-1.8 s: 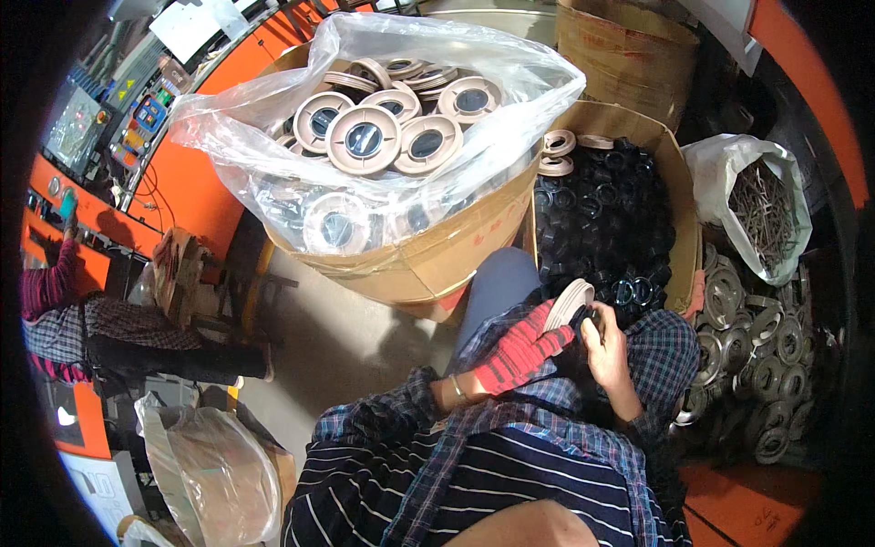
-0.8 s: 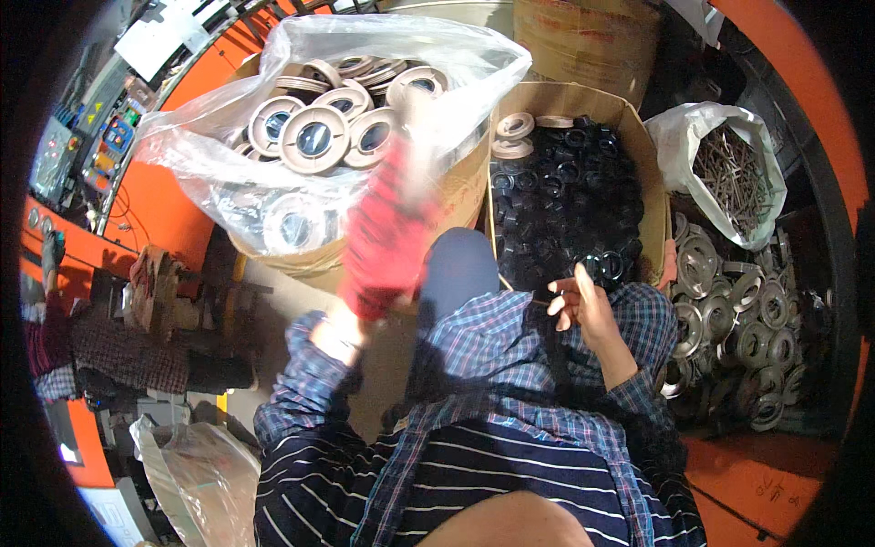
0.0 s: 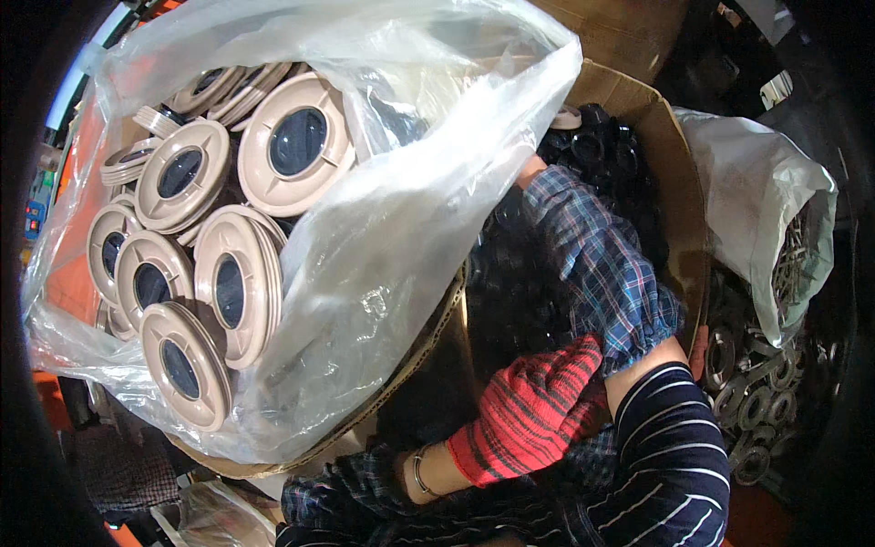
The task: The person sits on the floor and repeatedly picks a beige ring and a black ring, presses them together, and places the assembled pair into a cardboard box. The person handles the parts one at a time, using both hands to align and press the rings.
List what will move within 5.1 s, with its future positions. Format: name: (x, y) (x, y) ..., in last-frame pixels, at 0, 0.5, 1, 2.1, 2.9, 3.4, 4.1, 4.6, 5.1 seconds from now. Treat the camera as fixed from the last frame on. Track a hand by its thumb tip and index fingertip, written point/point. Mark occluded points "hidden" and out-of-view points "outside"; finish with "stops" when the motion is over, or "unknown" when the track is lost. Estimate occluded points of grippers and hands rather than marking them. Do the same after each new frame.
beige ring: (565, 118) (565, 118) (550, 112) (623, 336) (494, 476) (515, 510) (539, 484) (523, 503) (534, 486)
beige ring: (583, 280) (617, 324) hidden hidden (632, 339) stops
beige ring: (566, 319) (593, 356) (650, 387) stops
black ring cap: hidden hidden hidden hidden (567, 375) (546, 488) (561, 469) (544, 485) (553, 468)
left hand: (588, 402)/(593, 347) (600, 425)/(614, 388) (584, 431)/(616, 387) (470, 425)/(498, 388) (475, 470)/(474, 457) (510, 505)/(516, 471) (532, 502)/(522, 459) (516, 499)/(528, 474) (520, 492)/(521, 465)
right hand: (472, 159)/(461, 129) (603, 368)/(583, 328) (529, 133)/(529, 107) (609, 340)/(637, 311) (551, 397)/(570, 374) (529, 502)/(548, 470) (541, 474)/(566, 448) (522, 491)/(553, 460) (543, 479)/(577, 434)

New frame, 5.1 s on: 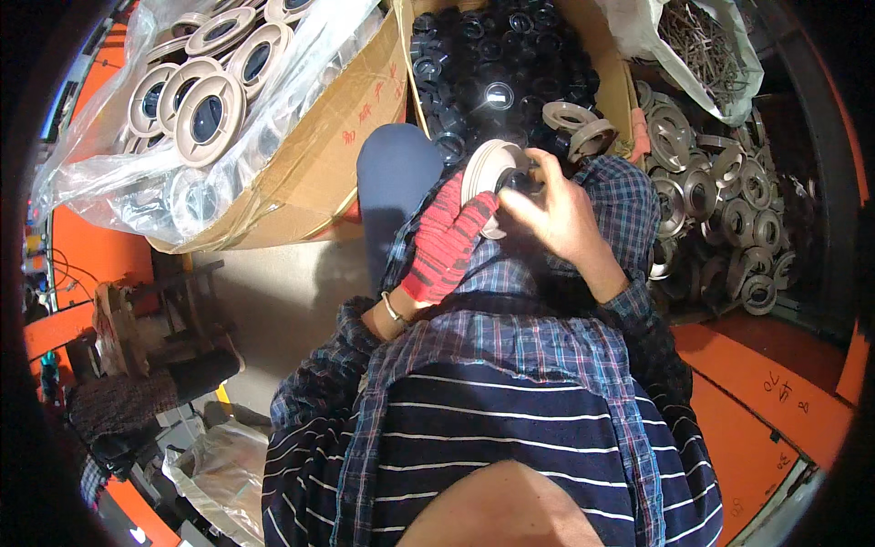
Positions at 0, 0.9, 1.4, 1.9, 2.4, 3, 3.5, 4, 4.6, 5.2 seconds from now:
beige ring: (495, 187) (529, 210) hidden hidden hidden hidden hidden hidden hidden hidden
beige ring: (569, 116) (569, 116) (569, 116) (569, 116) (569, 116) (569, 116) (569, 116) (569, 116) (546, 94) (473, 166)
beige ring: (592, 138) (592, 138) (586, 144) (492, 176) (467, 180) (487, 196) (500, 174) (512, 193) hidden hidden
black ring cap: hidden hidden hidden hidden hidden (517, 200) (519, 184) (513, 182) hidden hidden
left hand: (489, 217)/(482, 184) (502, 266)/(526, 218) (308, 59)/(264, 18) (486, 185)/(487, 161) (460, 183)/(463, 156) (478, 225)/(492, 189) (509, 216)/(490, 165) (496, 238)/(512, 196) (453, 122)/(429, 82) (467, 167)/(468, 147)
right hand: (507, 196)/(530, 163) (541, 186)/(486, 212) (608, 138)/(599, 122) (555, 155)/(553, 135) (569, 152)/(562, 136) (508, 221)/(522, 167) (518, 172)/(527, 173) (532, 159)/(487, 183) (568, 79)/(561, 90) (533, 116)/(542, 120)

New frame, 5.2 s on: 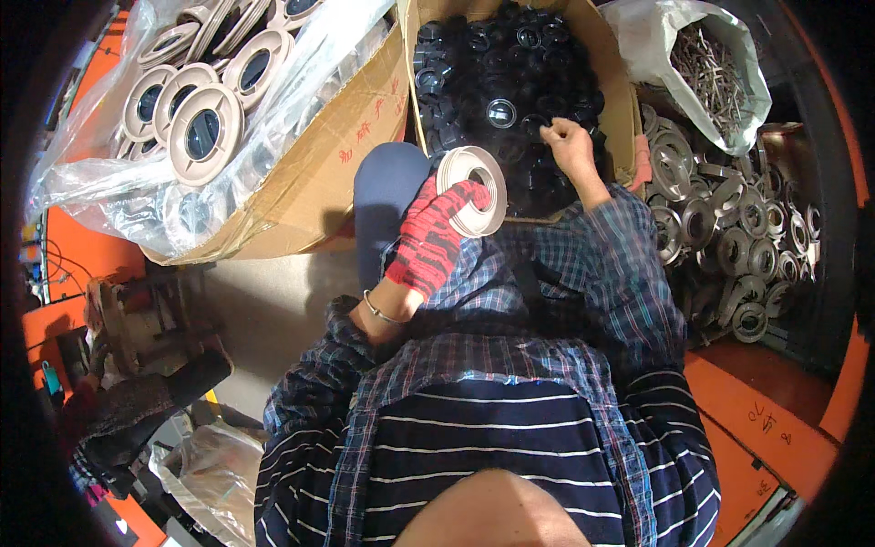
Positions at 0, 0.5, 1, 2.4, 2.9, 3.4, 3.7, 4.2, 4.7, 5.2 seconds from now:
beige ring: (472, 191) (486, 194) (493, 182) (538, 185) (522, 189) hidden hidden hidden hidden hidden
black ring cap: (537, 129) (513, 197) (514, 190) (564, 199) hidden hidden hidden hidden hidden hidden
pair of beige rings: hidden hidden hidden hidden hidden (759, 291) (591, 113) (503, 67) stops
pair of beige rings: hidden hidden hidden hidden hidden hidden hidden (738, 239) (544, 62) (544, 62)
left hand: (466, 194)/(468, 171) (486, 220)/(485, 179) (502, 229)/(487, 181) (512, 222)/(539, 192) (460, 250)/(498, 212) (289, 28)/outside (483, 130)/(473, 96) (481, 150)/(477, 124) (486, 158)/(482, 133) (494, 165)/(492, 146)
right hand: (536, 137)/(544, 142) (500, 228)/(520, 162) (510, 195)/(517, 183) (540, 200)/(571, 188) (603, 209)/(568, 213) (717, 279)/(734, 291) (673, 229)/(708, 222) (731, 238)/(743, 244) (678, 199)/(703, 179) (738, 237)/(743, 239)

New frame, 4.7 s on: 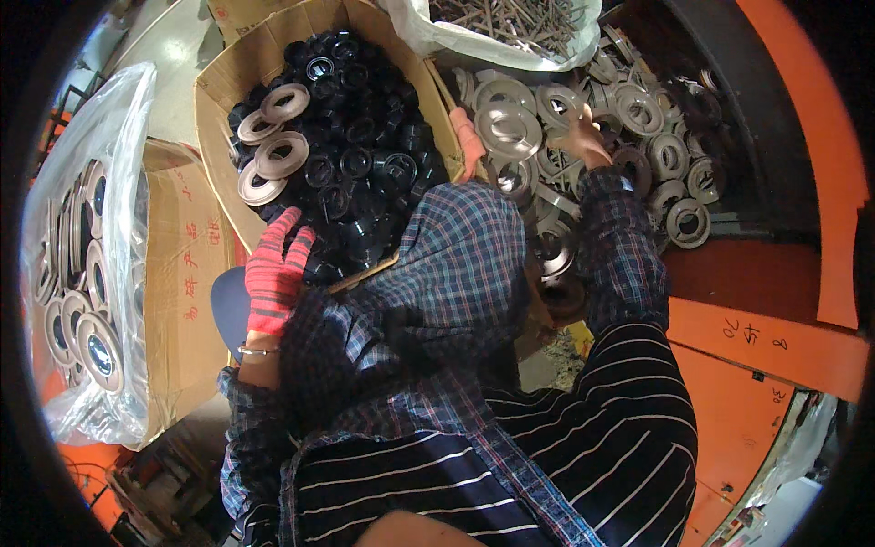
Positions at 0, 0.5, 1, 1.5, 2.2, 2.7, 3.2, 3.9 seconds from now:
beige ring: hidden (637, 146) (256, 180) stops
pair of beige rings: hidden hidden hidden (558, 90) (300, 147) stops
beige ring: hidden hidden hidden hidden (616, 182) (331, 135) stops
left hand: (304, 236)/(292, 213) (312, 239)/(305, 220) (313, 240)/(307, 221) (314, 247)/(313, 227) (312, 239)/(308, 219) stops
right hand: (546, 140)/(565, 104) (627, 147)/(636, 144) (551, 155)/(554, 132) (609, 99)/(622, 80) (621, 187)/(634, 182) (536, 195)/(533, 207) (629, 226)/(620, 217) (629, 202)/(626, 192)

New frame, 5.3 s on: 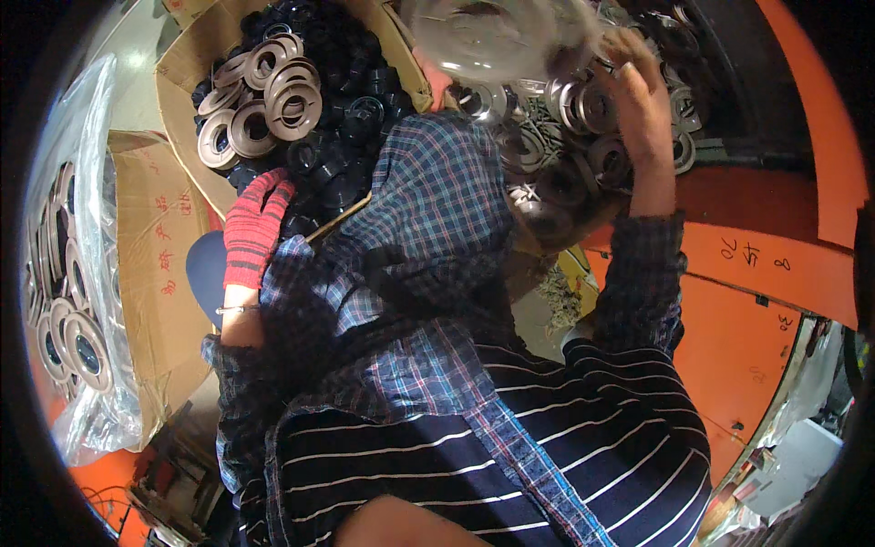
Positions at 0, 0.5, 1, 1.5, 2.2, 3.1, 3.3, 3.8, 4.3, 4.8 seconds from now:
beige ring: (492, 27) (301, 105) (301, 105) (301, 105) (301, 105) hidden hidden hidden hidden hidden
beige ring: hidden (610, 149) (553, 76) (311, 43) stops
beige ring: hidden hidden hidden (586, 109) (425, 18) (244, 147) stops
beige ring: hidden hidden hidden hidden hidden (594, 160) (607, 124) (293, 129) stops
beige ring: hidden hidden hidden hidden hidden hidden hidden hidden (567, 85) (266, 258)
left hand: (285, 189)/(280, 174) (286, 192)/(281, 177) (289, 192)/(285, 175) (290, 197)/(285, 183) (294, 194)/(289, 180) (294, 191)/(291, 174) (293, 189)/(291, 173) (299, 202)/(301, 185) (272, 173)/(269, 152) (277, 288)/(263, 257)
right hand: (622, 79)/(620, 48) (579, 147)/(608, 124) (589, 86)/(596, 69) (544, 117)/(577, 99) (607, 76)/(606, 57) (608, 154)/(600, 147) (618, 125)/(614, 121) (573, 167)/(580, 147) (593, 81)/(596, 74) (342, 171)/(323, 157)

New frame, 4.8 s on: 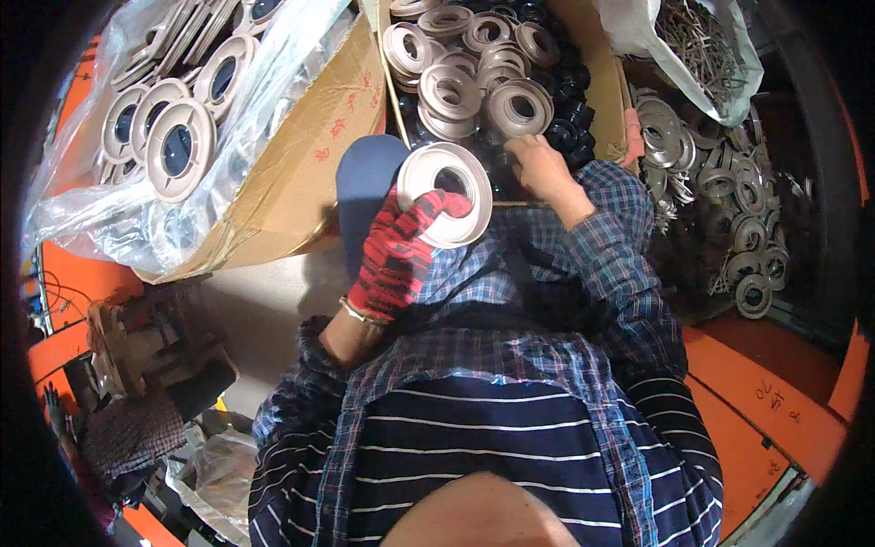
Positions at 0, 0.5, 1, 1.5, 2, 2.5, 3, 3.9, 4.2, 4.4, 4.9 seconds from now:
beige ring: (520, 108) (520, 108) (520, 108) (520, 108) (520, 108) (520, 108) (520, 108) (518, 109) (458, 140) (408, 139) (437, 164)
beige ring: (444, 194) (473, 197) (485, 192) (471, 187) (489, 192) (474, 182) (422, 168) hidden hidden hidden hidden
black ring cap: (509, 161) (495, 203) (494, 201) (493, 199) (494, 194) (496, 189) (445, 179) hidden hidden hidden hidden
black ring cap: hidden hidden hidden hidden hidden hidden hidden hidden hidden (477, 156) (461, 171)
left hand: (435, 226)/(444, 192) (455, 225)/(473, 201) (497, 248)/(480, 182) (479, 228)/(469, 175) (499, 240)/(478, 178) (489, 222)/(469, 172) (418, 236)/(428, 208) (325, 105)/(266, 56) (465, 172)/(449, 130) (395, 141)/(405, 131) (444, 195)/(433, 153)
right hand: (518, 166)/(509, 145) (497, 194)/(495, 154) (503, 186)/(486, 178) (477, 229)/(500, 168) (493, 187)/(504, 183) (473, 183)/(489, 171) (473, 157)/(432, 198) (498, 132)/(512, 115) (479, 154)/(478, 145) (466, 176)/(495, 143) (461, 211)/(465, 139)

